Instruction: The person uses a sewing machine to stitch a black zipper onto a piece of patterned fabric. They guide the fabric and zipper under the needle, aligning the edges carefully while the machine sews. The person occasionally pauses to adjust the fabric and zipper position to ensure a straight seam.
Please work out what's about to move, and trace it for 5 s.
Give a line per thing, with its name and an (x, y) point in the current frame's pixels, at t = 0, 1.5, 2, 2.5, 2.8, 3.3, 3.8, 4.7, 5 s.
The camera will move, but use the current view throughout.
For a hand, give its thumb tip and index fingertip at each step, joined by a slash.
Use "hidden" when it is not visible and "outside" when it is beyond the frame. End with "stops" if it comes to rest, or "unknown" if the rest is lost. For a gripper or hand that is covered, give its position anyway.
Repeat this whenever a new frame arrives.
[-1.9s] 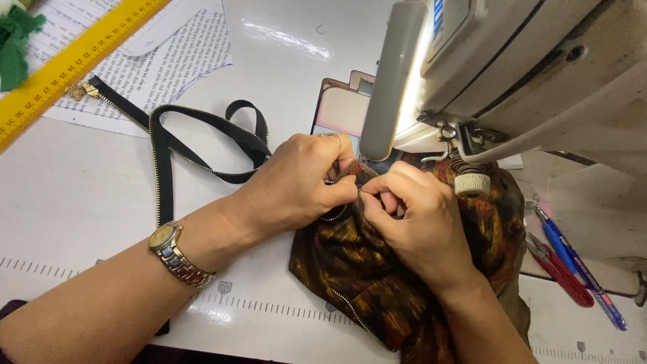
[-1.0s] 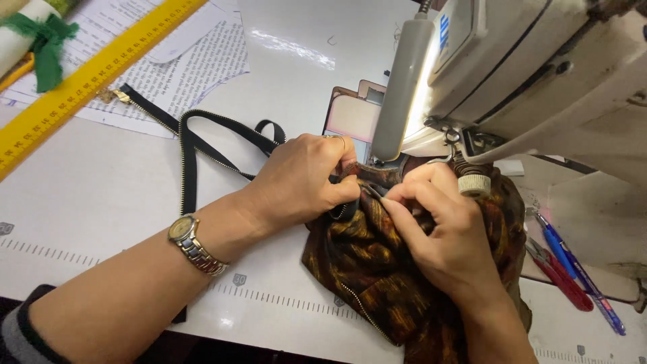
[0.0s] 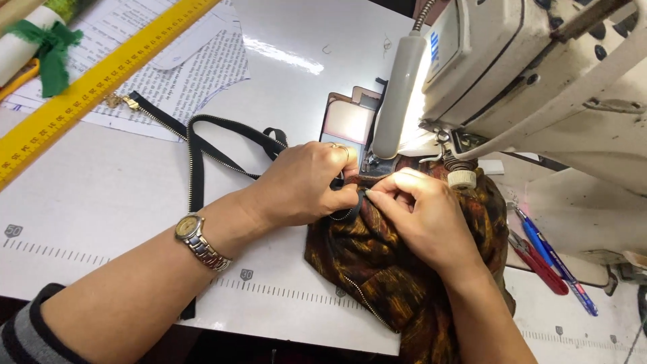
black zipper with metal teeth: (233, 147) (376, 202) (365, 200) (360, 205) (354, 200) (350, 204) (380, 198) (381, 225) (369, 222)
brown and orange patterned fabric: (409, 258) (412, 248) (408, 248) (402, 261) (398, 268) (403, 257) (406, 257) (420, 252) (415, 246)
left hand: (365, 188)/(336, 186) (342, 180)/(335, 175) (344, 184)/(337, 177) (347, 189)/(337, 183) (344, 189)/(337, 183) (341, 183)/(332, 179) (345, 209)/(334, 184) (375, 272)/(364, 278) (317, 210)/(348, 193)

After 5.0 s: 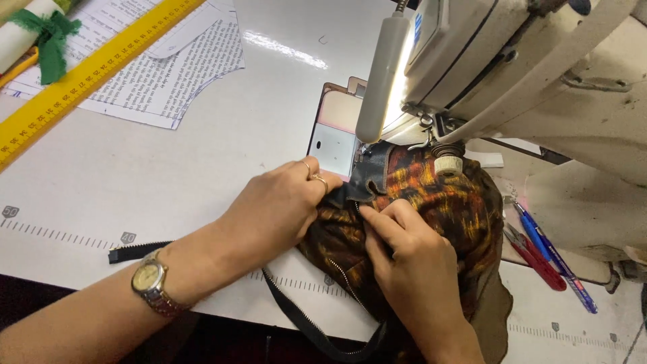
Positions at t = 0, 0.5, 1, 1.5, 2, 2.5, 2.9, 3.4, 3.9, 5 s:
black zipper with metal teeth: (359, 212) (265, 288) (264, 290) (346, 209) (349, 201) (348, 202) (349, 203) (356, 212) (352, 226) (324, 261)
brown and orange patterned fabric: (404, 238) (401, 220) (395, 219) (397, 217) (395, 220) (399, 219) (399, 220) (400, 220) (399, 223) (398, 230)
left hand: (307, 200)/(338, 184) (309, 174)/(337, 173) (317, 177)/(326, 183) (338, 161)/(337, 157) (328, 163)/(344, 172) (323, 165)/(339, 173) (324, 165)/(340, 174) (324, 166)/(339, 173) (318, 167)/(337, 174) (321, 179)/(338, 186)
right hand: (369, 230)/(361, 208) (358, 243)/(350, 216) (356, 236)/(348, 213) (355, 234)/(346, 210) (356, 234)/(348, 207) (355, 236)/(348, 210) (352, 235)/(348, 210) (357, 233)/(358, 209) (352, 247)/(353, 213) (350, 269)/(330, 263)

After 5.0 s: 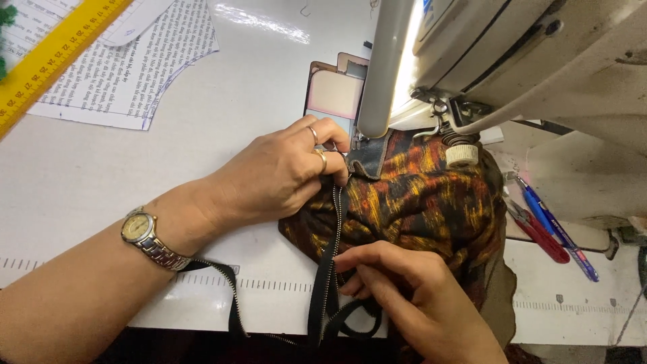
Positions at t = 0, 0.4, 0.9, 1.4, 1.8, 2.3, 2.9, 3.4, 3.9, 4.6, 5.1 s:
black zipper with metal teeth: (328, 263) (335, 263) (336, 274) (318, 313) (217, 201) (193, 142) (193, 142) (183, 144) (201, 119) (211, 118) (208, 121)
brown and orange patterned fabric: (404, 222) (407, 218) (401, 234) (414, 255) (429, 258) (429, 295) (428, 256) (430, 240) (406, 237) stops
left hand: (316, 173)/(336, 179) (335, 208)/(326, 188) outside (324, 360)/outside (168, 197)/(100, 160) (357, 246)/(368, 227) (337, 196)/(364, 201) (337, 274)/(363, 235) (319, 239)/(327, 223) (345, 250)/(335, 239) (335, 244)/(337, 231)
right hand: (358, 271)/(335, 265) (357, 276)/(356, 243) (374, 274)/(365, 230) (370, 315)/(363, 251) (361, 314)/(377, 299) (411, 236)/(401, 224) (411, 204)/(409, 208) (410, 177)/(402, 169) (412, 209)/(391, 206) (405, 180)/(395, 183) (409, 179)/(413, 188)

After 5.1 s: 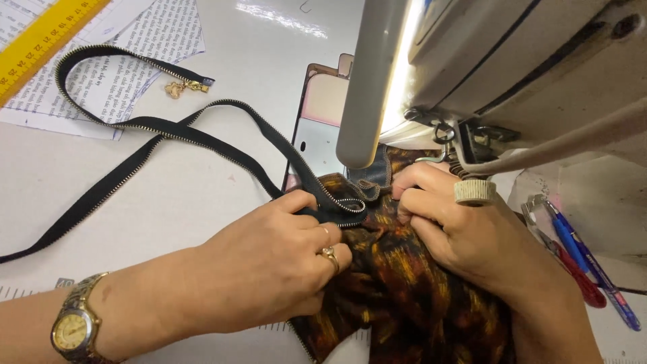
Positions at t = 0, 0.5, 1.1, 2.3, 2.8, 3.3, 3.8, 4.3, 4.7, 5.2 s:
black zipper with metal teeth: (187, 131) (189, 129) (198, 132) (312, 198) (230, 122) (214, 128) (218, 129) (211, 129) stops
brown and orange patterned fabric: (404, 278) (386, 288) (372, 293) (358, 291) (379, 290) (378, 287) (370, 270) (370, 278) (367, 280) (365, 282)
left hand: (317, 283)/(319, 269) (318, 303)/(293, 272) (333, 289)/(293, 274) (285, 206)/(277, 197) outside (338, 220)/(333, 231) (325, 212)/(306, 240) (335, 227)/(321, 224) (330, 220)/(330, 209) (330, 207)/(353, 200)
right hand: (409, 209)/(413, 220) (394, 235)/(391, 248) (391, 248)/(371, 250) (384, 248)/(364, 245) (382, 246)/(370, 245) (389, 227)/(380, 220) (373, 212)/(374, 216) (367, 217)/(364, 210) (372, 213)/(369, 210) (373, 220)/(367, 212)

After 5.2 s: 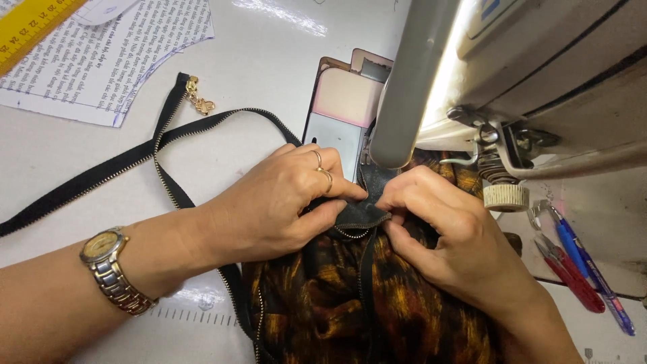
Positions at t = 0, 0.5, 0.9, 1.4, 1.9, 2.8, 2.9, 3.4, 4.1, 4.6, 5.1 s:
left hand: (344, 205)/(367, 198) (348, 195)/(363, 207) (351, 183)/(369, 191) (362, 194)/(361, 199) (348, 184)/(364, 194) (342, 183)/(364, 189) (339, 183)/(361, 191) (350, 210)/(357, 201) (348, 189)/(362, 191) (355, 192)/(364, 189) (354, 192)/(357, 185)
right hand: (388, 220)/(383, 211) (392, 219)/(381, 210) (383, 207)/(382, 203) (379, 210)/(387, 210) (379, 212)/(392, 213) (373, 214)/(367, 202) (374, 214)/(364, 201) (391, 219)/(390, 221) (393, 224)/(382, 215) (400, 221)/(379, 215) (405, 216)/(367, 204)

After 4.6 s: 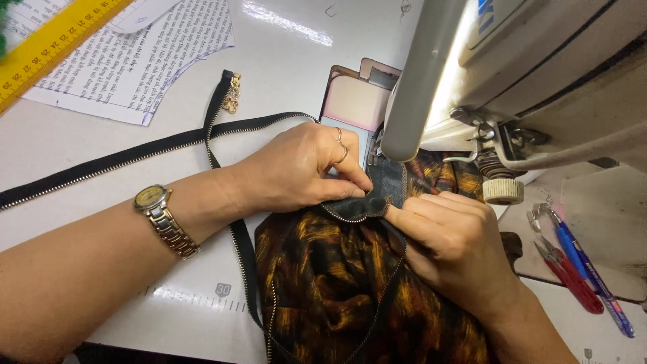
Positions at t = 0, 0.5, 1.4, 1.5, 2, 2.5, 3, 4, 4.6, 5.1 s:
black zipper with metal teeth: (238, 125) (238, 123) (240, 119) (242, 119) (244, 120) stops
left hand: (362, 192)/(371, 190) (361, 193)/(364, 186) (373, 185)/(355, 187) (377, 192)/(364, 190) (351, 201)/(360, 200) (347, 208)/(345, 205) (346, 212)/(348, 204) (350, 214)/(339, 208) stops
right hand: (405, 219)/(385, 213) (409, 215)/(374, 203) (392, 214)/(376, 200) (389, 216)/(377, 201) (381, 226)/(381, 218) (393, 222)/(376, 217) (384, 222)/(393, 199) (388, 230)/(379, 202) (387, 230)/(372, 198) (386, 230)/(372, 198)

